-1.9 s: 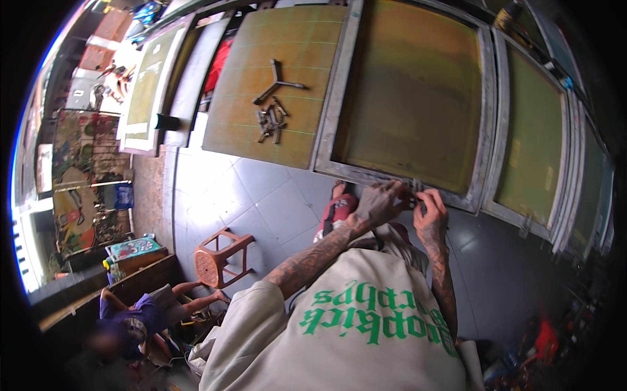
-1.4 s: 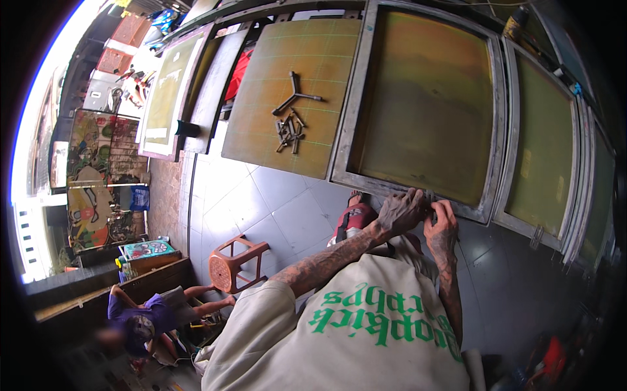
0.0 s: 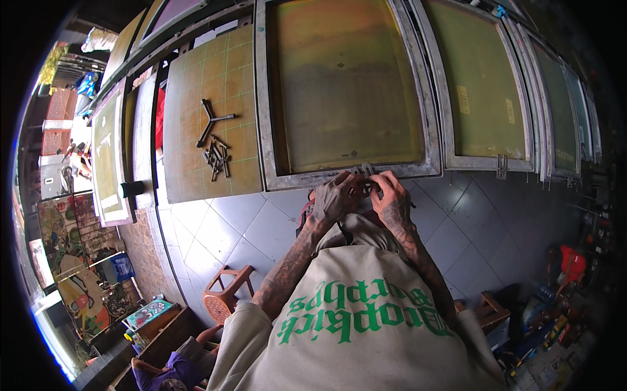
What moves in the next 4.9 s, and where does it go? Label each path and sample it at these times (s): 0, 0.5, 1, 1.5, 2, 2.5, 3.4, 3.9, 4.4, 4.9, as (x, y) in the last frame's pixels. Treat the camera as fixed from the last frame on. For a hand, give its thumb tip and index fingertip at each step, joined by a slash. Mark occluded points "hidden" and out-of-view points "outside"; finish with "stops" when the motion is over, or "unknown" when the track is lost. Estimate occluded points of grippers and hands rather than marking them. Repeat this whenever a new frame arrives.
slotted metal bracket: (365, 176) (365, 176) (370, 181) (369, 178) (365, 181) (315, 206) (226, 150) (212, 152) stops
small flat steel wrench: hidden hidden hidden hidden hidden hidden hidden (266, 187) (342, 191) (409, 195)
left hand: (360, 189)/(359, 181) (363, 186)/(354, 181) (365, 179)/(354, 179) (367, 185)/(356, 180) (328, 182)/(324, 193) (281, 190)/(289, 206) (217, 164)/(213, 168) (190, 165)/(203, 161) outside (348, 153)/(345, 145)
right hand: (374, 189)/(374, 178) (374, 187)/(374, 179) (386, 194)/(389, 192) (376, 189)/(379, 184) (378, 189)/(381, 187) (328, 208)/(332, 205) (235, 168)/(237, 166) (270, 184)/(272, 177) (380, 196)/(384, 187) (362, 185)/(369, 181)

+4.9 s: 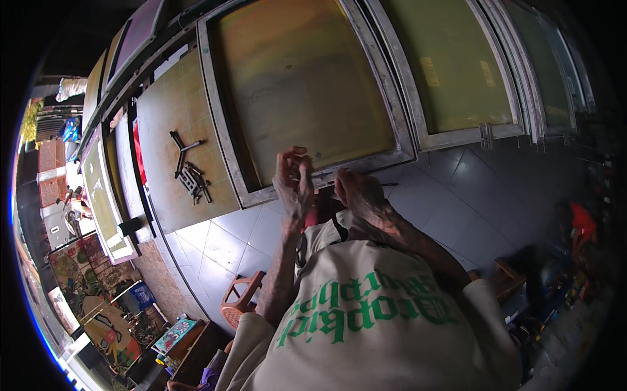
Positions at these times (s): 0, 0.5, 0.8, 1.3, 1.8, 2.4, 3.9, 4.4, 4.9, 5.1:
small flat steel wrench: (386, 185) (439, 182) (442, 181) (412, 185) (422, 186) (439, 190) hidden hidden hidden hidden
left hand: (307, 159)/(303, 152) (298, 160)/(299, 155) (303, 159)/(303, 155) (305, 162)/(304, 157) (305, 161)/(306, 157) (304, 160)/(305, 157) (331, 201)/(328, 188) (297, 206)/(294, 196) (217, 190)/(208, 192) (216, 195)/(204, 198)
right hand: (335, 183)/(342, 178) (400, 165)/(406, 168) (400, 164)/(405, 167) (366, 175)/(372, 175) (376, 172)/(382, 170) (401, 166)/(406, 166) (336, 188)/(343, 190) (305, 199)/(310, 199) (331, 187)/(335, 185) (334, 189)/(338, 187)

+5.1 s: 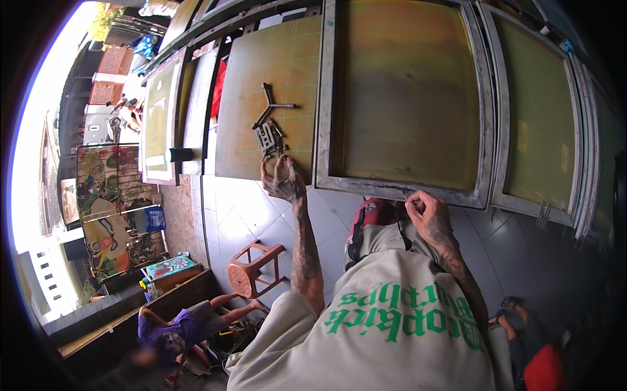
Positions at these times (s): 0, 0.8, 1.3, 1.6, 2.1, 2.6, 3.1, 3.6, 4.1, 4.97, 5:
small flat steel wrench: hidden (450, 219) (453, 225) (453, 223) (452, 225) (452, 225) (452, 227) (430, 245) hidden hidden hidden
left hand: (289, 159)/(276, 157) (354, 159)/(340, 141) (352, 159)/(340, 142) (352, 159)/(340, 143) (351, 160)/(342, 144) (350, 161)/(341, 143) (354, 158)/(342, 143) (347, 168)/(342, 142) (344, 172)/(343, 144) stops
right hand: (409, 205)/(413, 204) (405, 203)/(414, 202) (413, 202)/(420, 204) (410, 201)/(419, 201) (410, 200)/(419, 199) (413, 200)/(420, 201) (412, 201)/(420, 204) (412, 208)/(423, 205) (419, 209)/(425, 208) (471, 212)/(474, 216) (472, 213)/(475, 216)

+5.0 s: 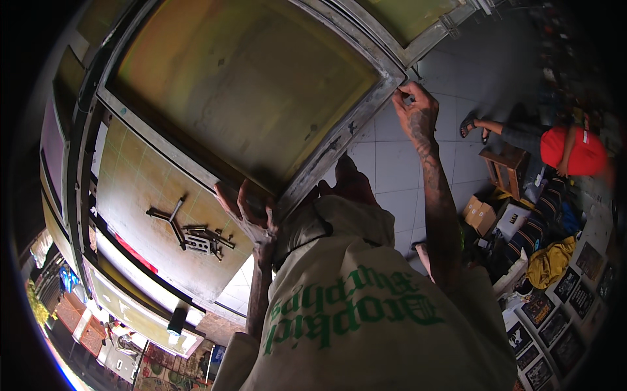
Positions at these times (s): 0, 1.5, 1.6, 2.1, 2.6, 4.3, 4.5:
small flat steel wrench: hidden (410, 105) (400, 164) (379, 215) hidden (425, 95) (412, 93)
left hand: (271, 198)/(245, 181) (267, 199)/(244, 180) (269, 193)/(243, 176) (331, 164)/(328, 136) unknown
right hand: (397, 92)/(403, 91) (400, 102)/(403, 95) (401, 127)/(403, 117) (384, 197)/(379, 209) (400, 130)/(397, 114) (415, 99)/(417, 99) (399, 91)/(406, 85)

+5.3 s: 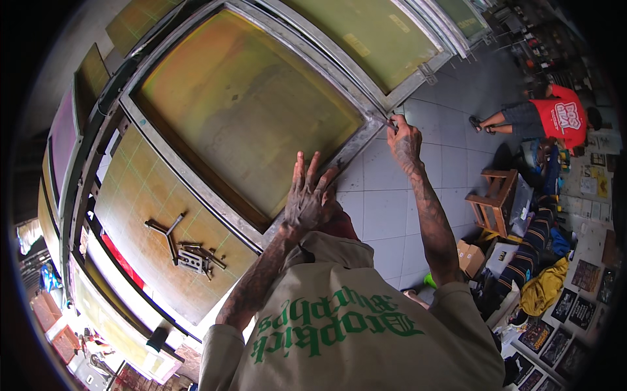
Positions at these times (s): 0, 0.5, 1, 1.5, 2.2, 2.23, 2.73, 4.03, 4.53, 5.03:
aluminium screen-printing frame with yellow-orange mesh: (245, 111) (245, 111) (245, 111) (245, 111) (245, 111) (247, 108) (247, 104) (242, 113) outside outside
small flat steel wrench: (393, 125) (396, 122) (195, 248) (194, 261) (206, 276) stops
left hand: (329, 198)/(333, 168) (335, 193)/(336, 167) (234, 227)/(241, 225) (199, 274)/(196, 274) (226, 212)/(206, 211) (228, 206)/(205, 206) (215, 189)/(192, 189) (178, 231)/(169, 220) unknown
right hand: (389, 128)/(392, 120) (389, 118)/(392, 114) (244, 226)/(245, 224) (237, 250)/(221, 235) (379, 137)/(382, 131) (384, 133)/(388, 127) (377, 128)/(386, 118) (395, 121)/(387, 119) unknown

